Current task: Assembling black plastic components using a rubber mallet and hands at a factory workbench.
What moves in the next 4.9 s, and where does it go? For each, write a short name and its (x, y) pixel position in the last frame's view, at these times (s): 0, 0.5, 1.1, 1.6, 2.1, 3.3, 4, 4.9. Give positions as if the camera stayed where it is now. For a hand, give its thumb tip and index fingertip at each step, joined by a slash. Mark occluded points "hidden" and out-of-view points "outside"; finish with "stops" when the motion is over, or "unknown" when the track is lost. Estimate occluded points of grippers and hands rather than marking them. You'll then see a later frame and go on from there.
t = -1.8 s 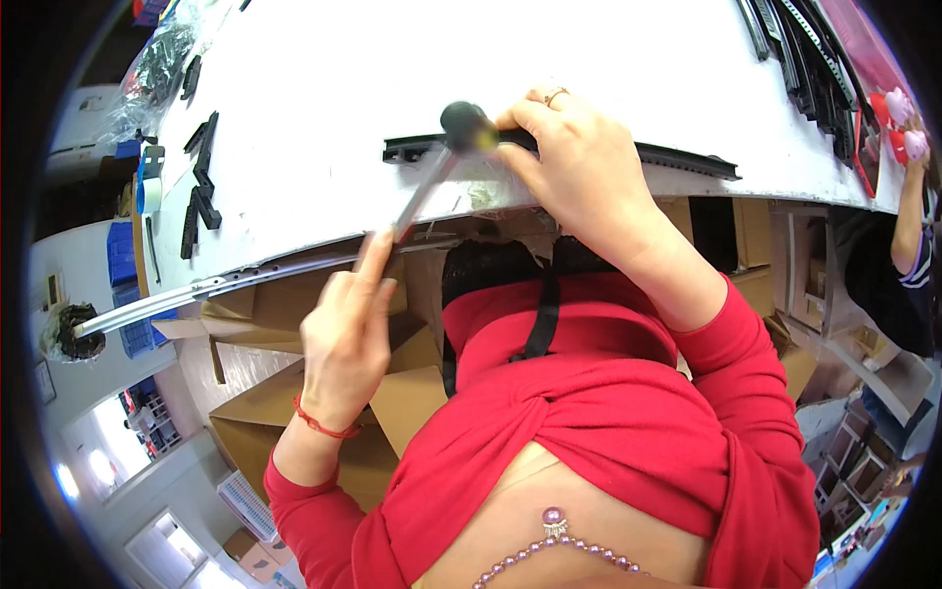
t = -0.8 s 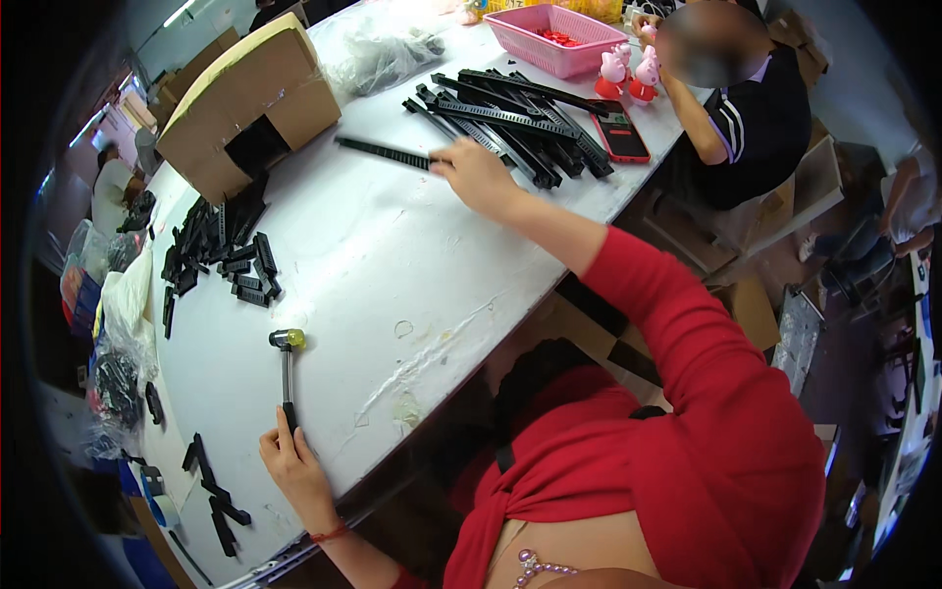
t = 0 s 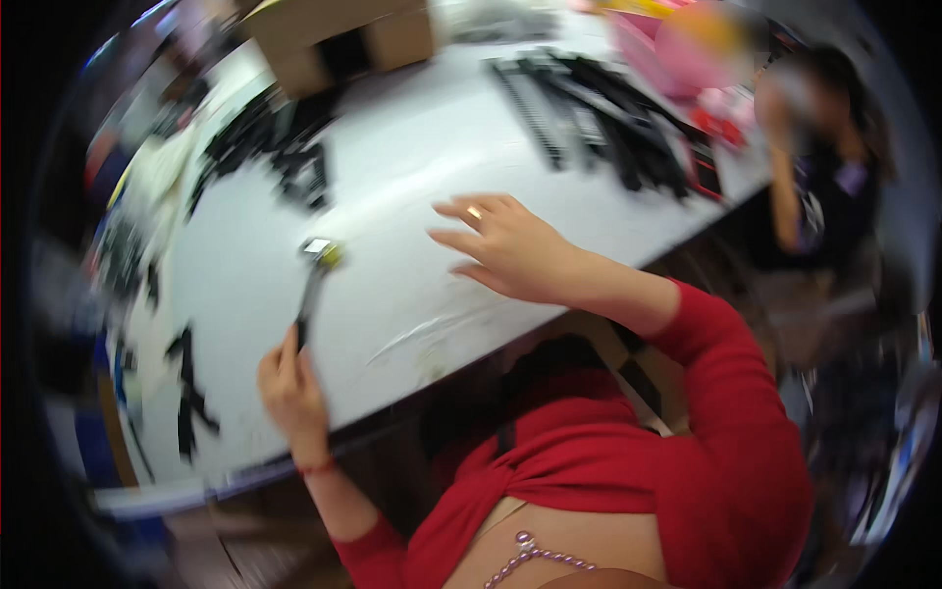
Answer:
left hand: (304, 350)/(294, 324) (280, 364)/(268, 339) (273, 364)/(261, 341) (275, 361)/(263, 338) (277, 361)/(265, 338) (298, 347)/(288, 324) (250, 369)/(225, 348) (171, 370)/(156, 390)
right hand: (469, 267)/(445, 233) (654, 130)/(662, 110) (724, 159)/(709, 139) (728, 157)/(717, 138) (732, 180)/(715, 162) (530, 210)/(522, 190) (428, 277)/(393, 259) (427, 297)/(394, 277)

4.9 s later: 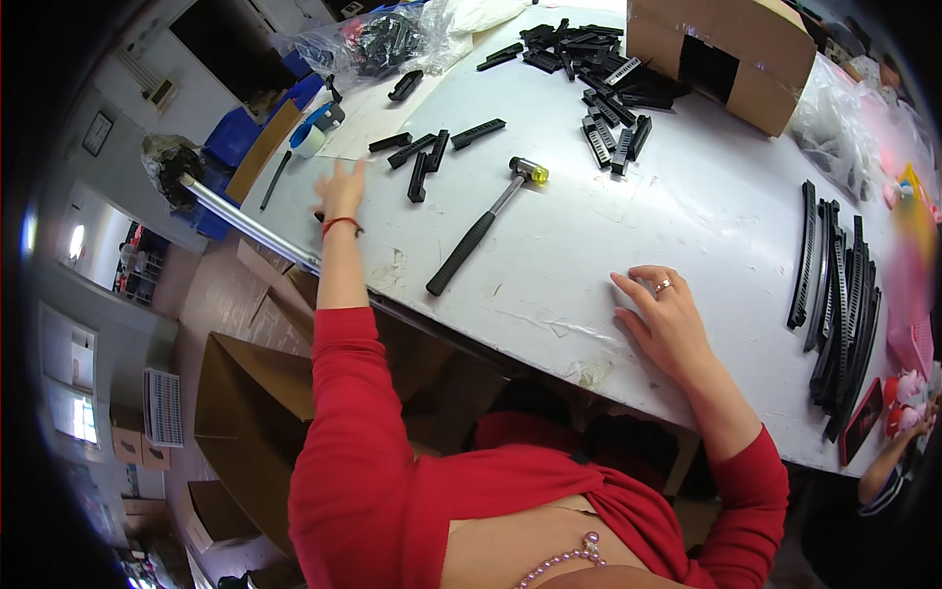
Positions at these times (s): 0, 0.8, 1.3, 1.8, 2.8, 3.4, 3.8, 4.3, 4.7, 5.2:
cluster of short black plastic pieces: (427, 153) (414, 155) (357, 162) (367, 171) stops
bunch of black slotted rails: hidden hidden hidden hidden hidden hidden hidden (703, 504) (746, 335) (686, 271)
left hand: (366, 160)/(336, 160) (457, 151)/(461, 130) (403, 163)/(404, 146) (413, 213)/(419, 187) (390, 206)/(389, 192) (391, 204)/(387, 194) (422, 213)/(415, 204) (422, 228)/(417, 208) (449, 245)/(447, 220) (496, 250)/(495, 220)
right hand: (626, 315)/(620, 279) (625, 313)/(619, 280) (628, 314)/(620, 280) (622, 431)/(624, 416) (647, 433)/(646, 439) (652, 434)/(652, 436) (673, 470)/(678, 469) (699, 504)/(695, 499) (717, 411)/(765, 361) (703, 308)/(753, 277)

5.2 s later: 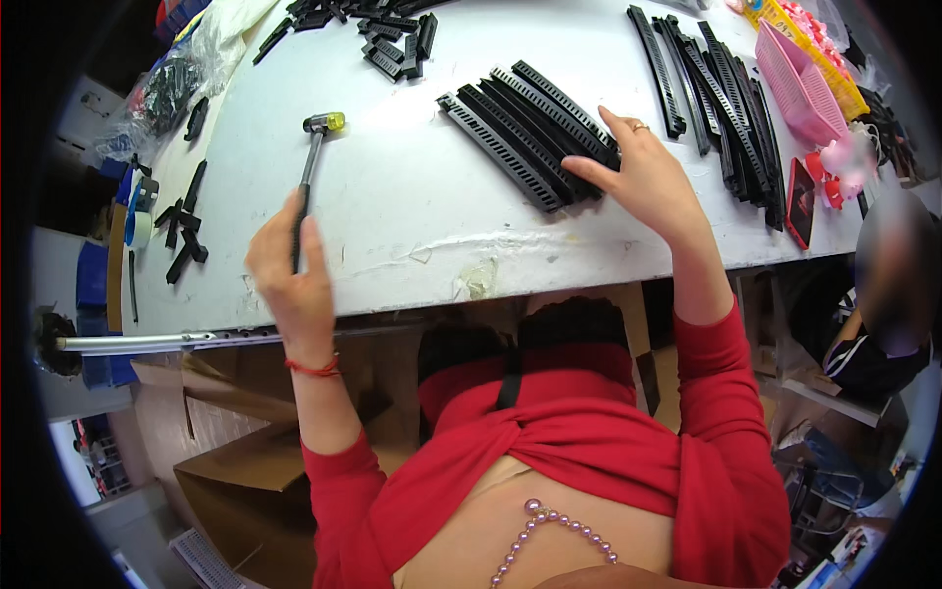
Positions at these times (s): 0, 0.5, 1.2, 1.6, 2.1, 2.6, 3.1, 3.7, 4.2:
bunch of black slotted rails: (530, 135) (523, 138) (511, 146) (515, 153) (521, 155) (518, 153) (524, 153) (605, 149) (553, 101)
left hand: (319, 221)/(303, 192) (460, 156)/(474, 134) (488, 117)/(491, 67) (476, 138)/(460, 109) (478, 227)/(471, 198) (473, 199)/(467, 187) (544, 253)/(546, 234) (579, 273)/(601, 252) (429, 158)/(420, 133)
right hand: (566, 162)/(608, 110) (568, 129)/(575, 113) (548, 157)/(537, 133) (566, 178)/(551, 166) (577, 177)/(548, 166) (574, 177)/(537, 133) (603, 183)/(594, 155) (574, 190)/(573, 202) (585, 136)/(585, 110)

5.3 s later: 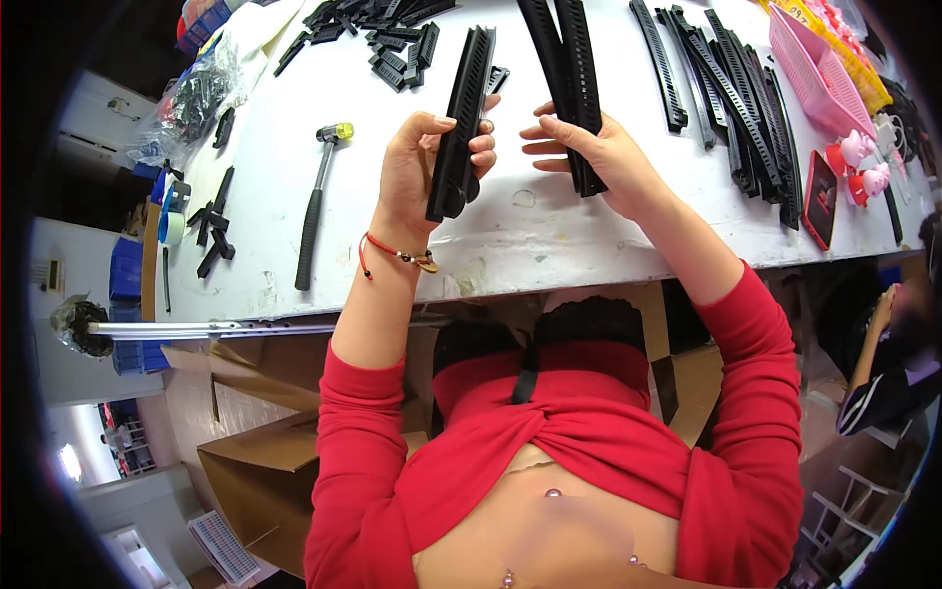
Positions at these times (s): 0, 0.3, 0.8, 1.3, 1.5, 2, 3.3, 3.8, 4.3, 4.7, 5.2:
bunch of black slotted rails: (564, 96) (545, 96) (603, 90) (506, 158) (509, 162) (536, 123) (528, 145) stops
left hand: (446, 119)/(496, 105) (435, 109)/(480, 92) (458, 122)/(452, 104) (497, 129)/(510, 113) (491, 194)/(483, 115) (493, 152)/(493, 99) (508, 208)/(503, 122) (518, 194)/(500, 92) (518, 193)/(485, 90) (510, 222)/(504, 115) (515, 201)/(518, 110)
right hand: (546, 115)/(536, 113) (517, 113)/(504, 103) (571, 134)/(563, 113) (550, 173)/(536, 110) (538, 191)/(538, 102) (621, 179)/(658, 110) (643, 326)/(649, 314) (659, 338)/(663, 339) (666, 305)/(682, 302) (645, 343)/(653, 329) (688, 387)/(681, 371)

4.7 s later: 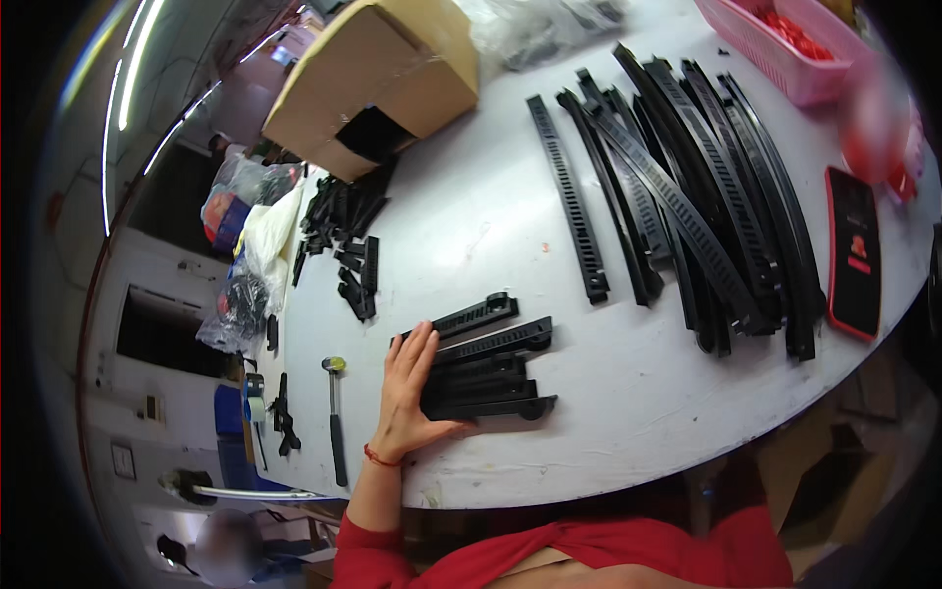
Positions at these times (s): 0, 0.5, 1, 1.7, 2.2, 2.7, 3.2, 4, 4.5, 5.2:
black slotted rail: hidden (732, 433) (490, 335) (429, 341) (423, 364) (431, 369) (437, 293) (349, 309) (351, 332) (428, 325)
black slotted rail: hidden (741, 434) (510, 325) (587, 342) (520, 368) (488, 369) (458, 300) hidden hidden hidden
black slotted rail: hidden (752, 436) (565, 366) (613, 402) (556, 413) (536, 390) (629, 389) (630, 402) (625, 409) (595, 406)
left hand: (475, 422)/(436, 329) (474, 403)/(438, 327) (458, 386)/(465, 335) (382, 305)/(414, 286) (429, 340)/(452, 304) (474, 380)/(479, 332) (444, 322)/(438, 303) (290, 281)/(330, 269) (287, 316)/(325, 284) (398, 351)/(398, 323)
right hand: (724, 426)/(730, 409) (743, 494)/(738, 476) (512, 384)/(494, 348) (562, 405)/(546, 322) (512, 416)/(480, 358) (486, 413)/(478, 363) (576, 380)/(560, 329) (585, 387)/(563, 357) (577, 397)/(555, 377) (586, 387)/(539, 389)

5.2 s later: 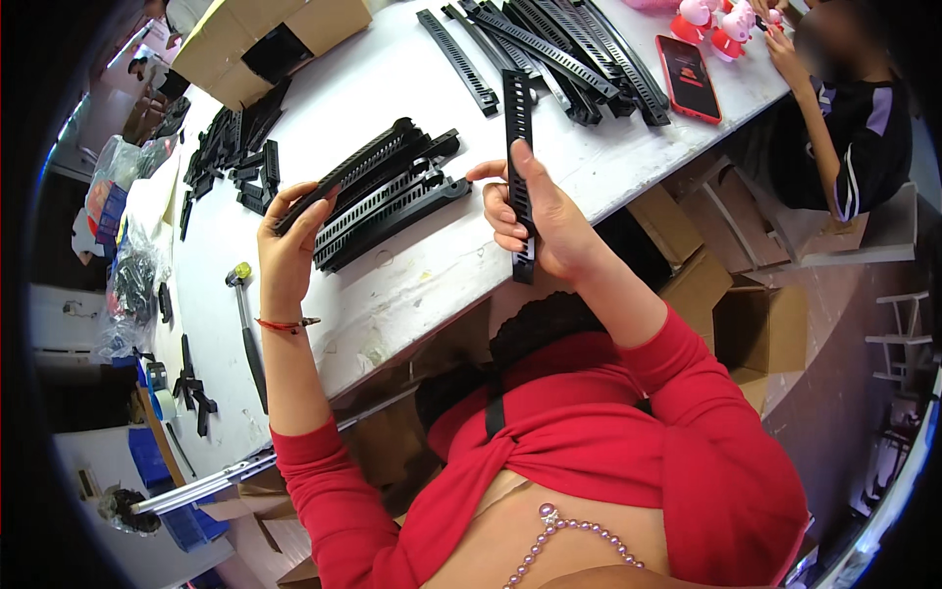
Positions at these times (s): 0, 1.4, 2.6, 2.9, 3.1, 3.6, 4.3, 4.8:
bundle of black slotted rails: hidden hidden hidden hidden hidden (650, 263) (427, 240) (412, 247)
left hand: (319, 206)/(316, 183) (269, 226)/(271, 207) unknown
right hand: (512, 147)/(467, 180) (726, 194)/(733, 190) (474, 174)/(471, 182) (515, 200)/(509, 207) (572, 228)/(565, 234) (643, 296)/(635, 297) (500, 247)/(437, 181) (484, 241)/(444, 184)

